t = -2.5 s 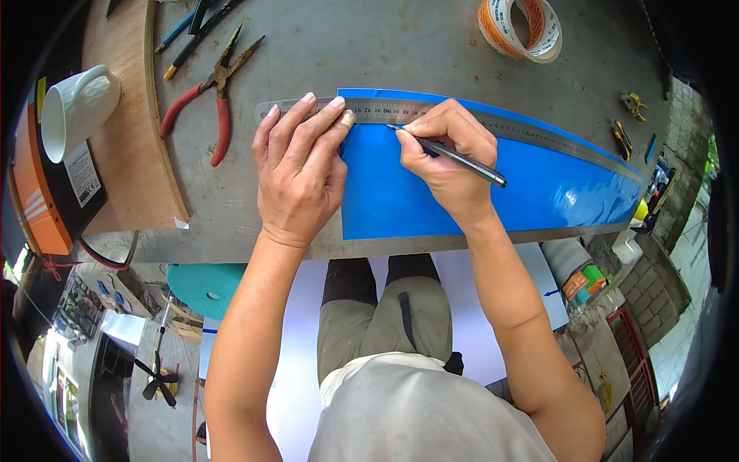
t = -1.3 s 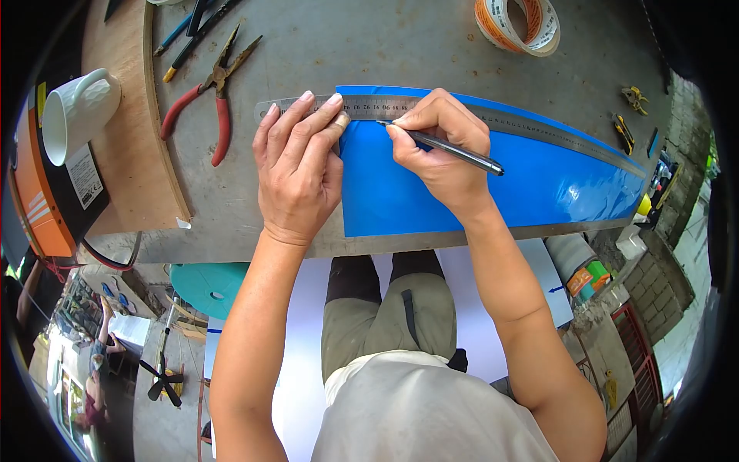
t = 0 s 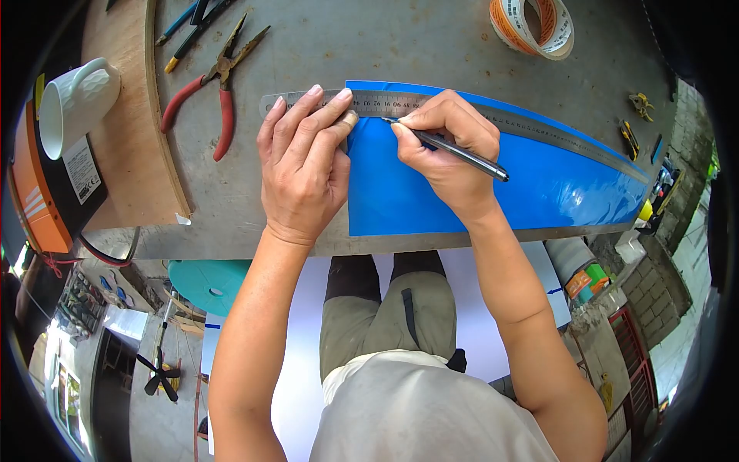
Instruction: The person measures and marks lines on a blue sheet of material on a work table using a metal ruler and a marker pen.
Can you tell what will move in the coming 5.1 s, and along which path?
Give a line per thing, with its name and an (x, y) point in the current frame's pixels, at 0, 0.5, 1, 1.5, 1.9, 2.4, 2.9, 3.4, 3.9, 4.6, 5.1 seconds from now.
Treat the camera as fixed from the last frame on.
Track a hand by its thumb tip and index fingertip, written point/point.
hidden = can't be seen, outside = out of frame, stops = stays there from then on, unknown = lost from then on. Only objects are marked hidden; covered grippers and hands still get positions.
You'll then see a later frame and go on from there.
long metal ruler: hidden (515, 125) (516, 125) (520, 126) (521, 127) (514, 124) (505, 120) (504, 120) (515, 123) (524, 131) (531, 176)
black marker pen: (450, 148) (450, 148) (456, 142) (472, 139) (463, 148) (440, 146) (434, 147) (448, 144) (463, 141) (543, 150) (538, 170)
right hand: (397, 126)/(410, 126) (397, 126)/(410, 126) (402, 123)/(414, 125) (412, 123)/(425, 122) (405, 129)/(419, 127) (383, 127)/(397, 126) (382, 126)/(395, 124) unknown

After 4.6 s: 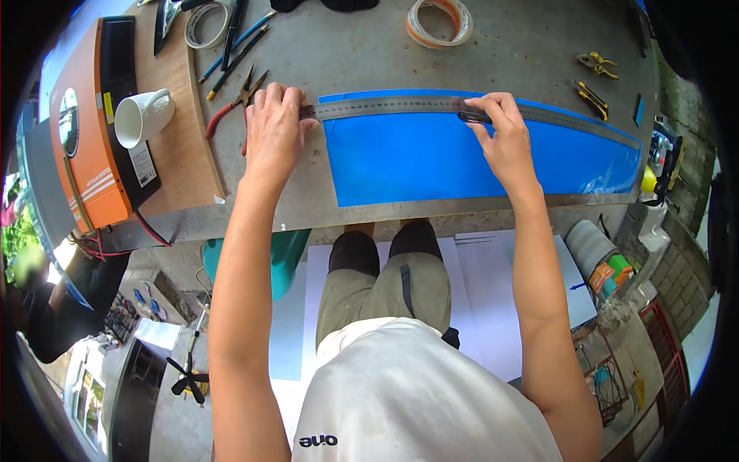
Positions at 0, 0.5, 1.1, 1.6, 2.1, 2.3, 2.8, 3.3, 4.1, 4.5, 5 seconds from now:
long metal ruler: (450, 105) (461, 137) (495, 177) (483, 169) (479, 169) (485, 175) (474, 168) (515, 191) (570, 179) (569, 174) (605, 187)
black marker pen: (477, 118) (472, 133) (447, 181) (438, 173) (438, 165) (444, 166) (526, 233) (571, 253) (635, 200) (634, 169) (628, 172)
left hand: (310, 122)/(300, 99) (299, 163)/(300, 157) (302, 205)/(299, 198) (294, 196)/(292, 190) (296, 194)/(295, 187) (300, 195)/(299, 189) (309, 194)/(303, 187) (488, 226)/(487, 208) (566, 198)/(576, 172) (566, 189)/(571, 169) (575, 190)/(576, 172)
right hand: (476, 124)/(472, 104) (484, 132)/(483, 129) (460, 187)/(458, 177) (457, 175)/(453, 169) (456, 171)/(448, 166) (459, 174)/(451, 172) (523, 238)/(525, 235) (568, 257)/(564, 256) (633, 204)/(633, 200) (633, 175)/(634, 170) (627, 177)/(628, 169)

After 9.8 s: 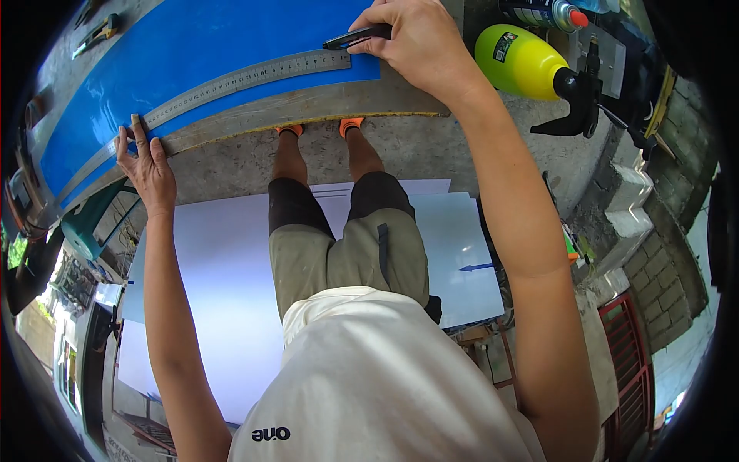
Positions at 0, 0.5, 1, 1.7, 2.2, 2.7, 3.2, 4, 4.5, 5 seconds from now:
long metal ruler: (159, 115) (161, 115) (162, 114) (161, 115) (158, 116) (131, 133) (117, 140) (141, 122) stops
black marker pen: (358, 37) (355, 38) (358, 39) (356, 40) (358, 36) (368, 26) (415, 19) (376, 22) (371, 22) (361, 29)
left hand: (155, 139)/(136, 115) (154, 140)/(137, 116) (155, 139)/(137, 115) (154, 140)/(137, 114) (155, 139)/(138, 116) (149, 154)/(114, 144) (172, 257)/(151, 248) (135, 149)/(110, 137) (133, 152)/(109, 138) (129, 157)/(106, 141)
right hand: (358, 43)/(358, 33) (352, 50)/(357, 34) (353, 51)/(360, 35) (352, 51)/(358, 35) (349, 46)/(357, 30) (352, 42)/(363, 22) (379, 35)/(391, 28) (353, 51)/(369, 45) (351, 51)/(366, 43) (352, 55)/(379, 43)

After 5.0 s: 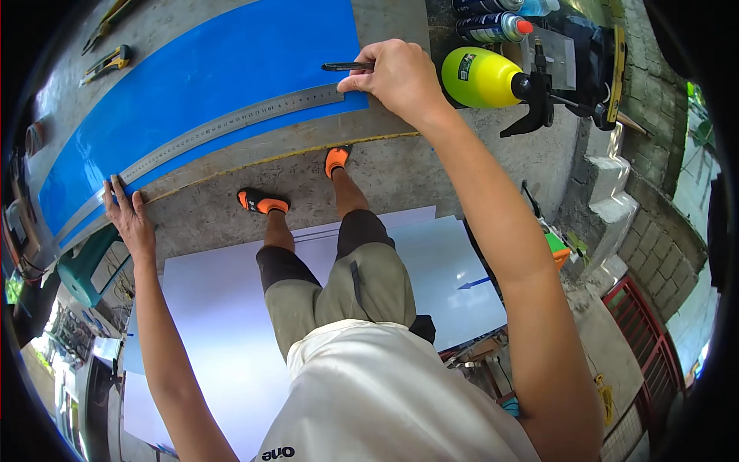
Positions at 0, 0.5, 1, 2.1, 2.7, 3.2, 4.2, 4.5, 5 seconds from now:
black marker pen: (349, 67) (347, 69) (348, 70) (348, 70) (348, 70) (347, 70) (396, 92) (297, 237) (119, 291)
left hand: (136, 192)/(113, 175) (133, 192)/(113, 175) (134, 192)/(113, 174) (135, 193)/(112, 176) (134, 193)/(112, 174) (133, 193)/(111, 175) (132, 203)/(103, 194) (136, 293)/(116, 287) (105, 322)/(99, 317)
right hand: (344, 90)/(365, 78) (341, 89)/(360, 78) (340, 89)/(360, 77) (340, 89)/(359, 76) (339, 89)/(359, 76) (339, 89)/(359, 76) (369, 95)/(389, 88) (274, 235)/(287, 229) (113, 291)/(120, 290)

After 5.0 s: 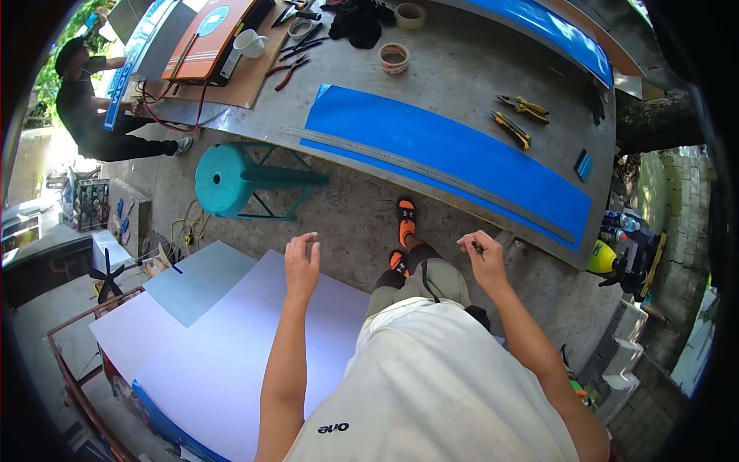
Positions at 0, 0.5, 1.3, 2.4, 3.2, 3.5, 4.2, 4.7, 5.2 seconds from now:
long metal ruler: (430, 172) (430, 172) (429, 186) (425, 190) stops
black marker pen: (477, 246) (389, 178) (349, 157) (351, 159) (351, 159) (352, 161) (335, 155) stops
left hand: (317, 246)/(313, 235) (268, 204)/(268, 200) (301, 133)/(296, 129) stops
right hand: (463, 241)/(461, 245) (373, 165)/(368, 180) (337, 150)/(339, 145) (338, 150)/(342, 150) (338, 150)/(341, 150) (340, 153)/(342, 151) (325, 150)/(324, 144) stops

